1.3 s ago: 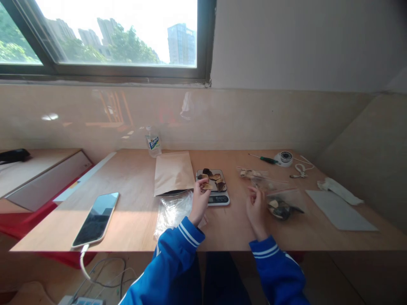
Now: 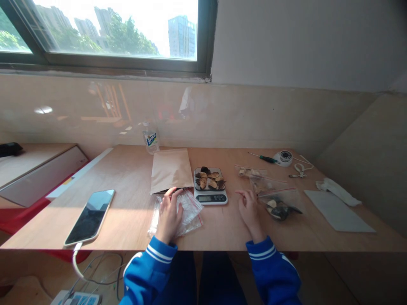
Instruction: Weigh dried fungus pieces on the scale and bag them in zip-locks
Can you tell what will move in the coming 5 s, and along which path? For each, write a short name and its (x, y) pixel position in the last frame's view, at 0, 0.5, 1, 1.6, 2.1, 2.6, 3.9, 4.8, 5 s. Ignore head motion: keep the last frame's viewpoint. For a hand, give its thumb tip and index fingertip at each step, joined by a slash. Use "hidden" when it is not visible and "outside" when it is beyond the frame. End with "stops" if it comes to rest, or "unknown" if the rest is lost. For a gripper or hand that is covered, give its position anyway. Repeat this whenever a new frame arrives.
brown kraft paper pouch: (172, 170) (164, 168) stops
clear zip-lock bag with red seal: (186, 213) (183, 213) (188, 222) (185, 280) hidden (173, 233) (176, 215) (177, 221) (176, 222)
batch of dried fungus pieces: (209, 180) (209, 180) (209, 180) (209, 180) (209, 180) (208, 174) (200, 172) (200, 172) (199, 163)
left hand: (180, 203)/(181, 190) (174, 199)/(174, 190) (190, 227)/(196, 218) (188, 225)/(184, 216) (165, 199)/(163, 198) (179, 204)/(173, 199) (179, 202)/(176, 196) stops
right hand: (242, 197)/(236, 193) (242, 196)/(235, 193) (220, 203)/(215, 199) (188, 220)/(183, 219) (220, 176)/(218, 173) (218, 181)/(216, 177) (203, 169)/(199, 161) (199, 175)/(197, 173) (200, 167)/(198, 166)

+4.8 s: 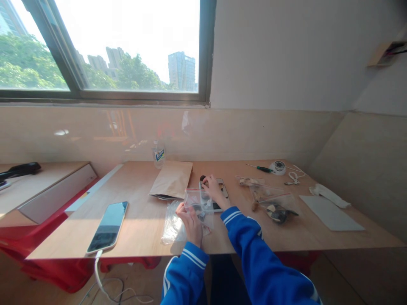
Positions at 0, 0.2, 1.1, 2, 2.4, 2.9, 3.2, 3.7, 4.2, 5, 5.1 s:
clear zip-lock bag with red seal: (199, 208) (199, 208) (201, 209) (202, 211) (202, 211) (200, 210) (201, 212) (210, 213) (208, 212) (212, 215) (213, 216)
batch of dried fungus pieces: (205, 182) (204, 174) (199, 209) (203, 211) (202, 209) (201, 209) (200, 212) (212, 218) (208, 215) (213, 219) (213, 220)
left hand: (189, 208)/(186, 204) (189, 207)/(186, 204) (199, 204)/(192, 198) (194, 208)/(192, 208) (191, 210)/(189, 209) (189, 209)/(187, 210) (188, 211)/(186, 212) (197, 206)/(199, 202) (195, 206)/(192, 209) (199, 204)/(199, 205) (200, 204)/(199, 204)
right hand: (204, 185)/(202, 183) (205, 177)/(204, 176) (224, 218)/(220, 212) (220, 184)/(215, 181) (223, 183)/(222, 181) (225, 182)/(219, 183) (206, 212)/(212, 192) (218, 208)/(220, 193) (222, 197)/(219, 196) (229, 201)/(226, 201) (228, 202)/(225, 202)

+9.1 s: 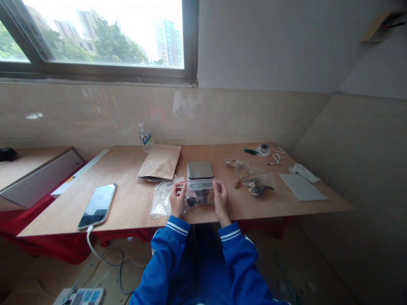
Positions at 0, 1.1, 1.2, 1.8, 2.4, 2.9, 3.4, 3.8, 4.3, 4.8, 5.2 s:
clear zip-lock bag with red seal: (200, 194) (199, 195) (200, 195) (199, 194) (198, 196) (199, 196) (196, 197) (197, 197) (198, 198) (230, 166) (247, 177)
batch of dried fungus pieces: (200, 197) (199, 198) (200, 198) (199, 197) (198, 200) (199, 200) (196, 200) (197, 200) (198, 201) (230, 171) (248, 181)
left hand: (186, 185)/(185, 185) (189, 185)/(189, 185) (190, 185)/(189, 185) (191, 186)/(190, 188) (193, 188)/(192, 188) (194, 187)/(193, 187) (193, 188)/(194, 187) (194, 189)/(195, 188) (187, 186)/(190, 193) (183, 185)/(190, 186) (184, 185)/(190, 188)
right hand: (216, 183)/(213, 182) (212, 183)/(210, 183) (212, 183)/(209, 182) (210, 184)/(209, 184) (205, 187)/(205, 186) (207, 187)/(206, 184) (195, 187)/(194, 186) (199, 186)/(196, 189) (198, 187)/(198, 189) (235, 154)/(235, 158) (247, 168)/(243, 167)

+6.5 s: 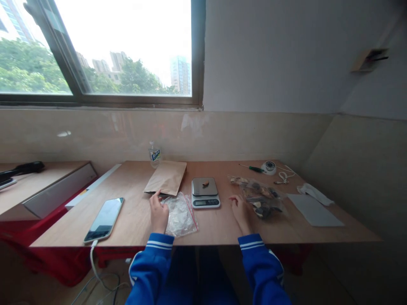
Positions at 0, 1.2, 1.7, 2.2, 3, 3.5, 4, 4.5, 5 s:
brown kraft paper pouch: (167, 178) (172, 184) stops
dark dried fungus slice: hidden hidden hidden hidden hidden hidden hidden (189, 198) (196, 190)
left hand: (164, 204)/(162, 190) (169, 191)/(168, 193) (170, 194)/(171, 193) (170, 195)/(170, 192) (168, 196)/(164, 195) stops
right hand: (236, 201)/(229, 200) (173, 204)/(168, 202) unknown

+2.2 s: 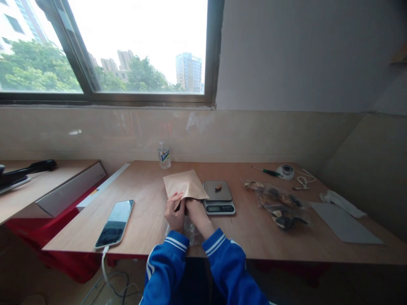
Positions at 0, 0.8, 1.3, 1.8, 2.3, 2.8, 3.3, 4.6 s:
dark dried fungus slice: hidden hidden hidden hidden (204, 204) (209, 194) (212, 192) (212, 192)
right hand: (186, 203)/(179, 201) (219, 207)/(220, 194) (186, 207)/(180, 202) (182, 201)/(179, 198) (209, 211)/(207, 201) (210, 193)/(207, 190) (208, 207)/(202, 202) (196, 213)/(191, 209)

